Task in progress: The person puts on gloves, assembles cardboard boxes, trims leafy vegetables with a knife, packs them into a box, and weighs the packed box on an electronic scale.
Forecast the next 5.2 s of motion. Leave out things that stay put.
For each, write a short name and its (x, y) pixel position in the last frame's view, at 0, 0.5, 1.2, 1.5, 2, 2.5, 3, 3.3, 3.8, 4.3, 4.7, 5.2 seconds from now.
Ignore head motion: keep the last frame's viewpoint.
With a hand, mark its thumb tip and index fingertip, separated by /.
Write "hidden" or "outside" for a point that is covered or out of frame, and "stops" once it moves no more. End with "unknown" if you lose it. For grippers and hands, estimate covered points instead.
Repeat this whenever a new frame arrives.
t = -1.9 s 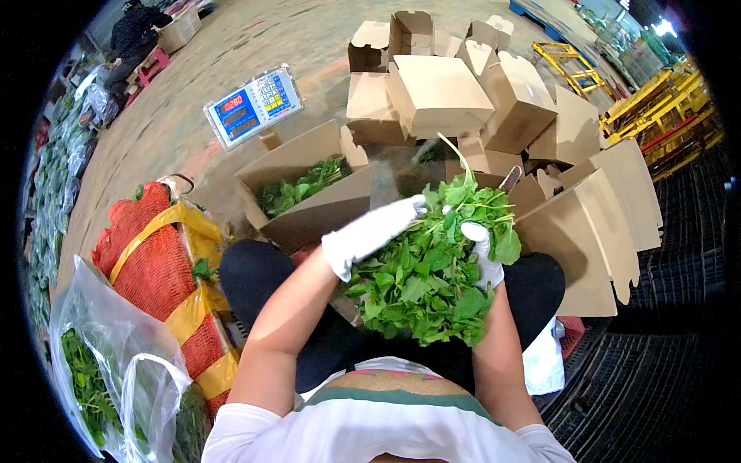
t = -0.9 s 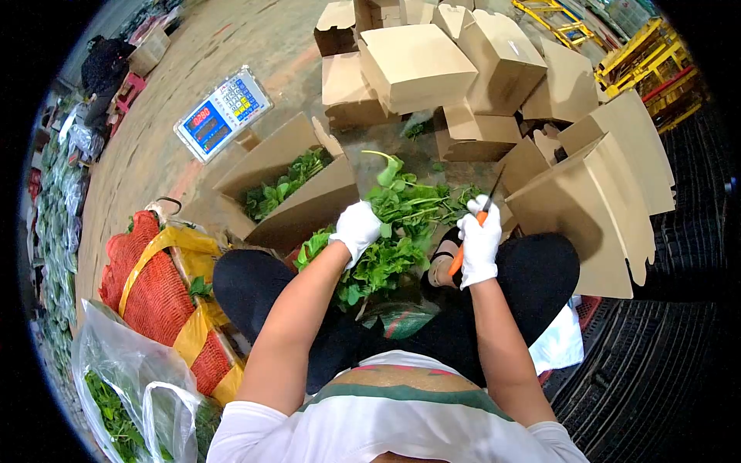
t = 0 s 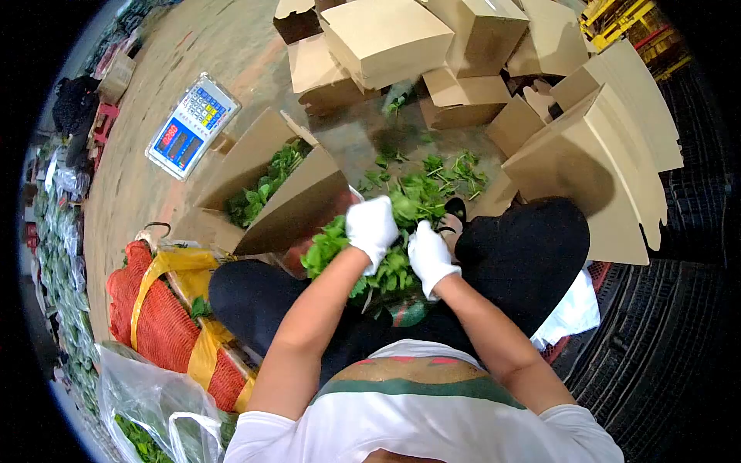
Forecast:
orange-handled knife: (412, 226) (412, 227) (450, 221) (413, 225) (432, 219) (445, 207) (467, 182) (444, 180) (425, 181) (405, 189) (403, 209) (413, 223)
bunch of leafy greens: (370, 243) (373, 243) (375, 242) (372, 268) (374, 272) (380, 285) (261, 224) (220, 180) (245, 180) (275, 190) (267, 191) (257, 192)
clear plastic bag of greens: (160, 411) (160, 411) (160, 411) (160, 411) (160, 411) (160, 411) (160, 411) (160, 411) (160, 411) (160, 411) (160, 411) (172, 439)
left hand: (382, 219)/(381, 216) (385, 216)/(380, 210) (380, 226)/(389, 215) (382, 241)/(390, 225) (394, 217)/(397, 197) (385, 221)/(390, 195) (230, 201)/(249, 154) (233, 157)/(229, 136) (246, 197)/(242, 164) (255, 216)/(256, 218) (147, 296)/(147, 302) (132, 450)/(131, 451)
right hand: (411, 240)/(418, 236) (416, 246)/(420, 240) (441, 225)/(445, 216) (430, 242)/(423, 223) (426, 229)/(428, 222) (428, 210)/(422, 209) (453, 188)/(453, 189) (432, 195)/(433, 193) (412, 196)/(413, 193) (396, 214)/(397, 200) (400, 226)/(397, 211) (405, 238)/(402, 221)

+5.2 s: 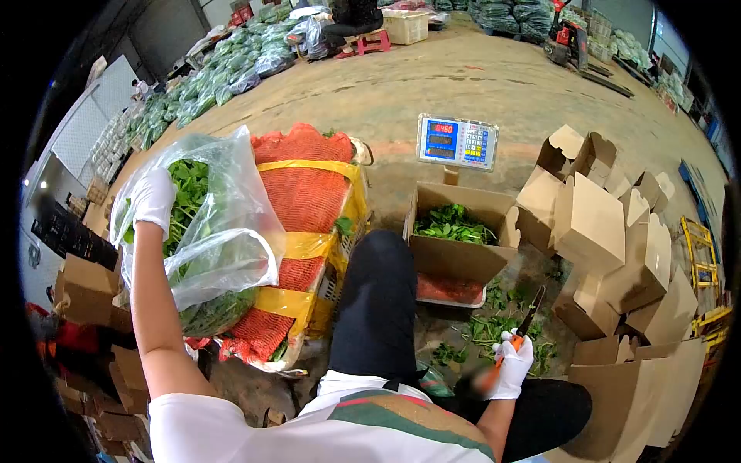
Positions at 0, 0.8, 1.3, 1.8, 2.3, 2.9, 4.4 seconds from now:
orange-handled knife: (518, 338) (514, 336) (497, 330) hidden hidden hidden (476, 294)
clear plastic bag of greens: (203, 231) (171, 231) (189, 233) stops
left hand: (170, 184)/(166, 182) (267, 167)/(270, 161) (169, 244)/(179, 235) (187, 207)/(211, 179) (169, 208)/(187, 191) (220, 200)/(219, 192) (202, 205)/(231, 182)
right hand: (505, 341)/(513, 332) (504, 338)/(507, 335) (482, 335)/(489, 329) (487, 333)/(489, 331) (465, 314)/(470, 312) (457, 309)/(464, 309) (461, 306)/(469, 310)

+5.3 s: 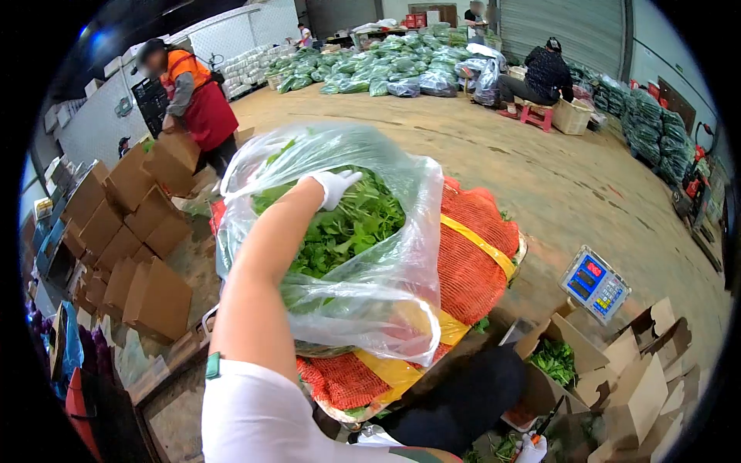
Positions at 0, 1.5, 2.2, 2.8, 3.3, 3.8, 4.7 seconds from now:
orange-handled knife: (538, 434) (535, 426) (543, 446) hidden outside (600, 462) (605, 460)
bunch of leafy greens: hidden (281, 153) (288, 100) (644, 352) (582, 431) (559, 442) outside
left hand: (326, 198)/(358, 174) (309, 174)/(323, 170) (249, 53)/(256, 22) (615, 380)/(628, 356) (600, 431)/(610, 423) (586, 440)/(595, 433) outside/(589, 453)
right hand: (522, 436)/(526, 442) (524, 431)/(528, 429) (536, 444)/(543, 438) outside (593, 458)/(608, 451) (581, 448)/(583, 442) (593, 458)/(598, 452)

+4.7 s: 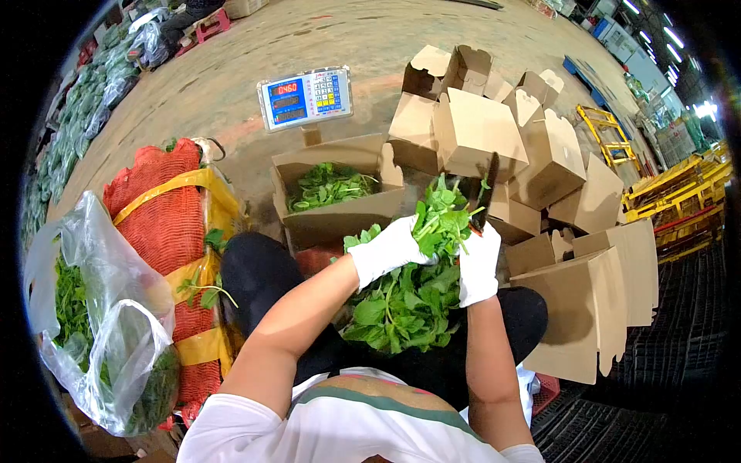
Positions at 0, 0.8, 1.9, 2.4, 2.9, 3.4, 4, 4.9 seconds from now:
orange-handled knife: (480, 214) (495, 225) (433, 285) (443, 289) (454, 287) (464, 285) (477, 282) (454, 272)
bunch of leafy greens: (415, 272) (429, 285) (397, 276) (406, 280) (398, 300) (391, 286) (355, 152) (338, 187)
left hand: (437, 260)/(446, 227) (446, 285)/(448, 259) (416, 267)/(414, 260) (417, 259)/(431, 245) (419, 283)/(440, 270) (420, 289)/(422, 276) (353, 116)/(349, 98) (360, 179)/(368, 150)
right hand: (462, 225)/(459, 215) (459, 238)/(451, 230) (429, 296)/(435, 298) (439, 288)/(446, 291) (442, 282)/(442, 274) (461, 271)/(455, 270) (457, 282)/(469, 271) (436, 275)/(443, 263)

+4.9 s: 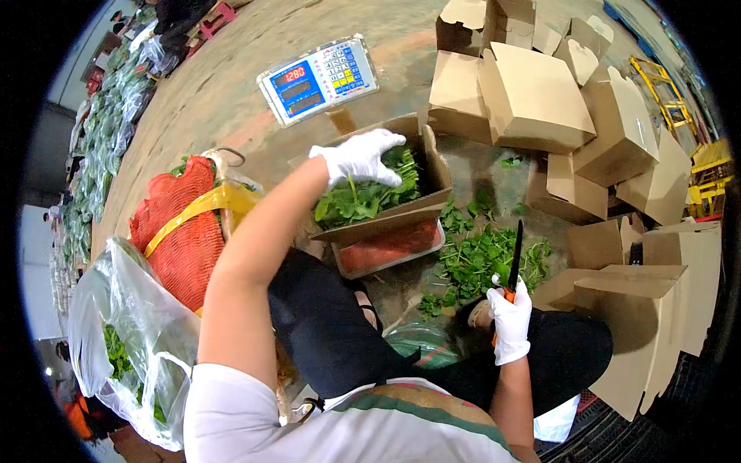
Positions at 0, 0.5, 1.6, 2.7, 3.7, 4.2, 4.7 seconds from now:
orange-handled knife: (511, 287) (508, 289) (498, 287) (486, 293) (555, 168) outside outside
bunch of leafy greens: (368, 191) (367, 181) (365, 175) (369, 186) (422, 142) outside outside
brown cardboard box: (382, 188) (382, 188) (382, 188) (382, 188) (439, 153) outside outside
left hand: (394, 178)/(402, 138) (359, 215)/(364, 207) (381, 200)/(389, 152) (340, 176)/(337, 131) (349, 157)/(335, 158) outside outside
right hand: (490, 291)/(499, 276) (491, 294)/(495, 282) (482, 291)/(486, 283) (480, 300)/(492, 275) (530, 166)/(542, 159) outside outside

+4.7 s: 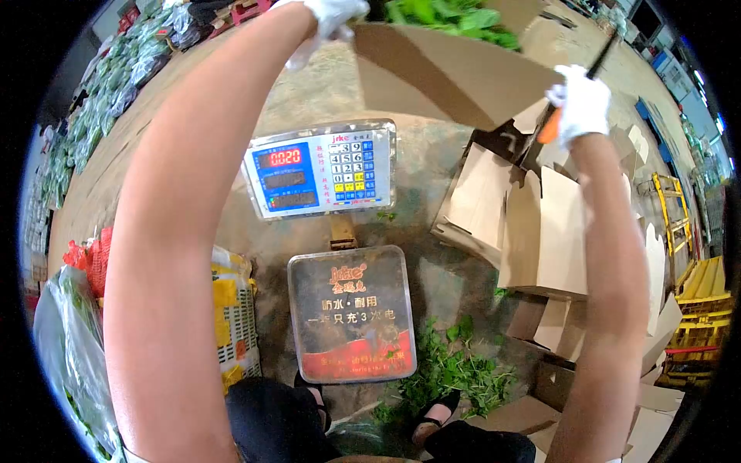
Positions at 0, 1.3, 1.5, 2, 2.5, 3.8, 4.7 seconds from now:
orange-handled knife: (575, 93) (539, 311) (527, 338) (533, 319) (538, 355) (327, 391) (544, 340)
bunch of leafy greens: (452, 16) (407, 128) (407, 128) (407, 128) (407, 128) hidden hidden
brown cardboard box: (457, 58) (410, 162) stops
brown cardboard box: (550, 231) (563, 245) (552, 295) (532, 318) (507, 335) (320, 371) (289, 420)
left hand: (348, 15)/(346, 16) (291, 259)/(298, 244) (299, 307)/(307, 293) (337, 305)/(332, 279) (343, 223)/(352, 178) unknown
right hand: (563, 65)/(563, 67) (518, 294)/(550, 260) (520, 335)/(544, 303) (532, 329)/(540, 323) (524, 368)/(539, 358) (337, 403)/(342, 389) (563, 327)/(545, 309)

